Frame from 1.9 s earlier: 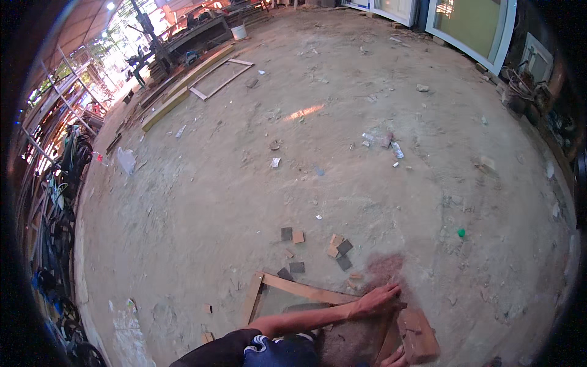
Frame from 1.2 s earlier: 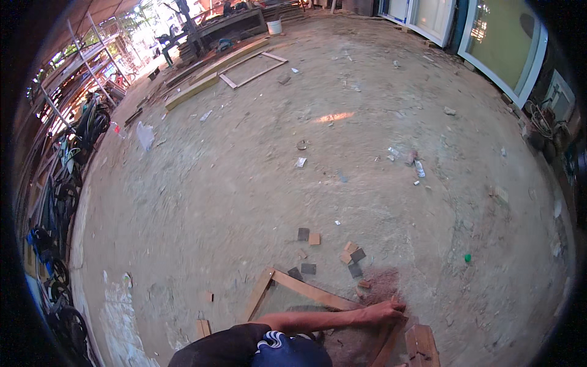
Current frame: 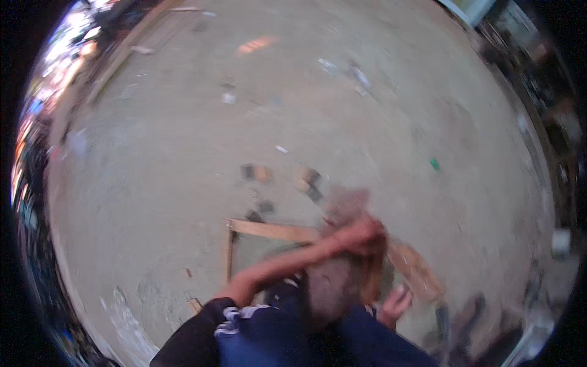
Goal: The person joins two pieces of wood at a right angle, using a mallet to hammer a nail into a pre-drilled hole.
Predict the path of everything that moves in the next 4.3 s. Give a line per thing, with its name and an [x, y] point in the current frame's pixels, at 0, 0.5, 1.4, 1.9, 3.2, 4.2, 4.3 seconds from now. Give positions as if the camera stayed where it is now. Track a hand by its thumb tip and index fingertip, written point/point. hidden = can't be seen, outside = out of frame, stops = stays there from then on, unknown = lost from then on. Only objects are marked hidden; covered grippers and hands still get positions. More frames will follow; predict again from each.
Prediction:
wooden mallet: [415, 273] [410, 287] [406, 268] [414, 277] [414, 272] [410, 273] [413, 277]
L-shaped wooden frame: [273, 231] [288, 233] [284, 233] stops
left hand: [377, 248]/[382, 236] [373, 247]/[378, 224] [374, 239]/[378, 227] [377, 240]/[376, 226] [376, 240]/[374, 219] stops
right hand: [399, 288]/[400, 284] [394, 297]/[393, 295] [389, 279]/[397, 272] [393, 283]/[402, 274] stops

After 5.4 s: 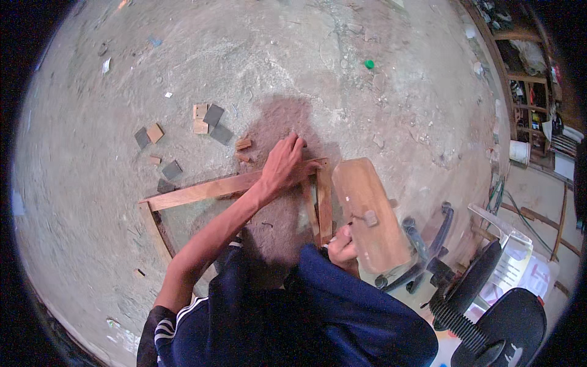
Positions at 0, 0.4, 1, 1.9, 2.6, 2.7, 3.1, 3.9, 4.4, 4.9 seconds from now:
wooden mallet: [370, 217] [354, 207] [366, 214] [320, 209] [363, 237] [362, 238] [359, 238] [351, 228] [355, 222] [364, 232]
L-shaped wooden frame: [202, 192] [202, 191] [203, 191] [192, 201] [196, 193] [197, 193] [191, 194] [194, 193] [199, 191] [201, 190]
left hand: [314, 165]/[302, 143] [313, 165]/[302, 144] [317, 166]/[304, 145] [301, 165]/[310, 159] [300, 159]/[308, 156] [300, 159]/[308, 156] [301, 159]/[308, 154] [304, 164]/[311, 157] stops
right hand: [345, 224]/[350, 211] [336, 219]/[340, 209] [339, 223]/[341, 210] [299, 241]/[309, 230] [345, 250]/[356, 243] [343, 249]/[352, 242] [339, 252]/[347, 242] [332, 244]/[342, 234] [337, 238]/[343, 230] [343, 245]/[345, 238]

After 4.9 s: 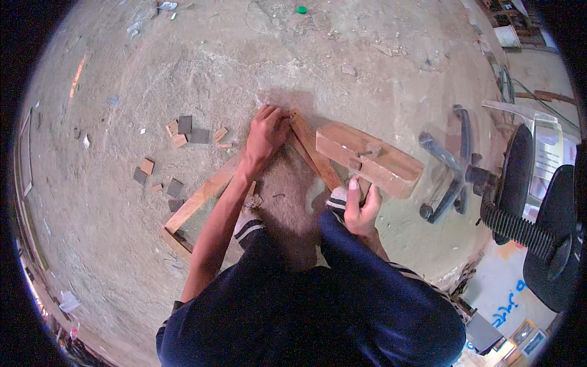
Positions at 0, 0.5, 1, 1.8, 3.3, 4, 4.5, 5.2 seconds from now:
wooden mallet: [369, 160] [367, 154] [390, 154] [409, 125] [403, 124] stops
L-shaped wooden frame: [204, 193] [200, 195] [211, 186] [211, 186] [195, 202] [210, 185] [189, 207] [191, 204]
wide wooden slat: [319, 160] [319, 160] [319, 160] [319, 160] [319, 160] [319, 160] [330, 144] [314, 147]
thin wooden strip: [304, 154] [304, 154] [304, 154] [312, 161] [298, 134] [295, 118] [302, 113] [302, 113]
left hand: [287, 125]/[288, 115] [287, 131]/[289, 111] [241, 138]/[253, 126] [230, 148]/[240, 134] [242, 167]/[228, 152] [217, 126]/[223, 117] [243, 165]/[234, 145] [241, 161]/[233, 140]
right hand: [353, 183]/[354, 176] [352, 178]/[354, 172] [375, 172]/[377, 171] [404, 144]/[413, 138] [382, 157]/[375, 141] [372, 137]/[366, 125] [346, 173]/[351, 153] [324, 182]/[334, 165]

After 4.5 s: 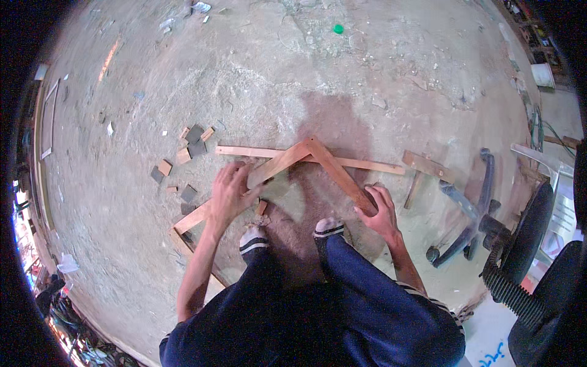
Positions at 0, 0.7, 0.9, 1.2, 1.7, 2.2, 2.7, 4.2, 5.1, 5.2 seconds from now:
L-shaped wooden frame: [200, 214] [202, 212] [204, 210] [210, 206] [212, 205] [214, 202] [210, 204] [213, 204] stops
wide wooden slat: [345, 182] [330, 178] [330, 177] [326, 176] [329, 180] [327, 173] [326, 173] [319, 167] [330, 179] [330, 179]
left hand: [257, 185]/[251, 164] [257, 180]/[251, 160] [282, 170]/[278, 146] [296, 158]/[291, 141] [310, 156]/[303, 129] [302, 144]/[303, 133] [300, 145]/[301, 133] [301, 154]/[297, 125] [298, 151]/[297, 134] [298, 151]/[299, 135]
right hand: [359, 207]/[368, 188] [336, 211]/[350, 196] [337, 210]/[349, 195] [337, 207]/[349, 198] [347, 205]/[360, 195] [334, 202]/[345, 183] [334, 202]/[343, 183] [322, 191]/[328, 167] [354, 182]/[368, 165] [387, 178]/[406, 170]

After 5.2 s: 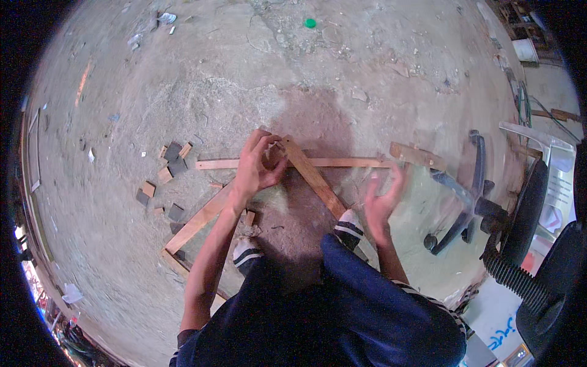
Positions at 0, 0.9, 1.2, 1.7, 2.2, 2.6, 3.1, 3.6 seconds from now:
wooden mallet: [415, 156] [416, 151] [407, 151] [359, 146] [339, 147] [334, 154] [357, 164] [363, 168]
left hand: [281, 157]/[279, 140] [284, 156]/[284, 147] [281, 161]/[283, 150] [283, 160]/[286, 150] [285, 164]/[289, 137] [279, 165]/[290, 141] [278, 166]/[290, 139] [279, 162]/[277, 142]
right hand: [376, 174]/[395, 163] [411, 164]/[412, 166] [410, 164]/[399, 165] [353, 172]/[350, 162] [332, 180]/[336, 158] [322, 188]/[326, 173] [336, 197]/[339, 188] [348, 195]/[351, 190]

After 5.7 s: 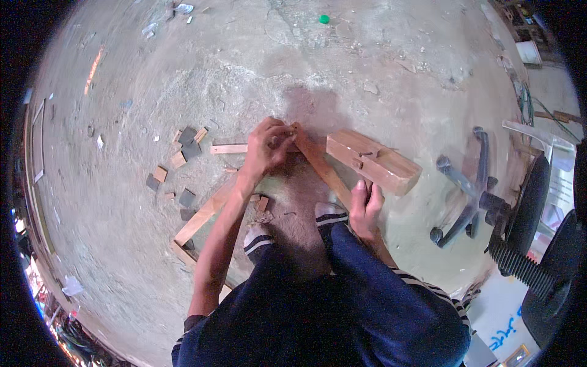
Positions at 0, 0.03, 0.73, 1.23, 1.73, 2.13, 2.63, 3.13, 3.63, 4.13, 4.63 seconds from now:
wooden mallet: [372, 161] [372, 161] [376, 151] [390, 141] [376, 154] [339, 153] [336, 144] [346, 140] [363, 154] [364, 152] [373, 162]
right hand: [358, 184]/[360, 172] [358, 183]/[360, 171] [364, 180]/[360, 178] [379, 161]/[374, 166] [359, 173]/[360, 173] [331, 174]/[327, 158] [328, 171]/[327, 156] [333, 166]/[334, 159] [336, 170]/[330, 160] [341, 170]/[341, 154] [350, 172]/[349, 166]

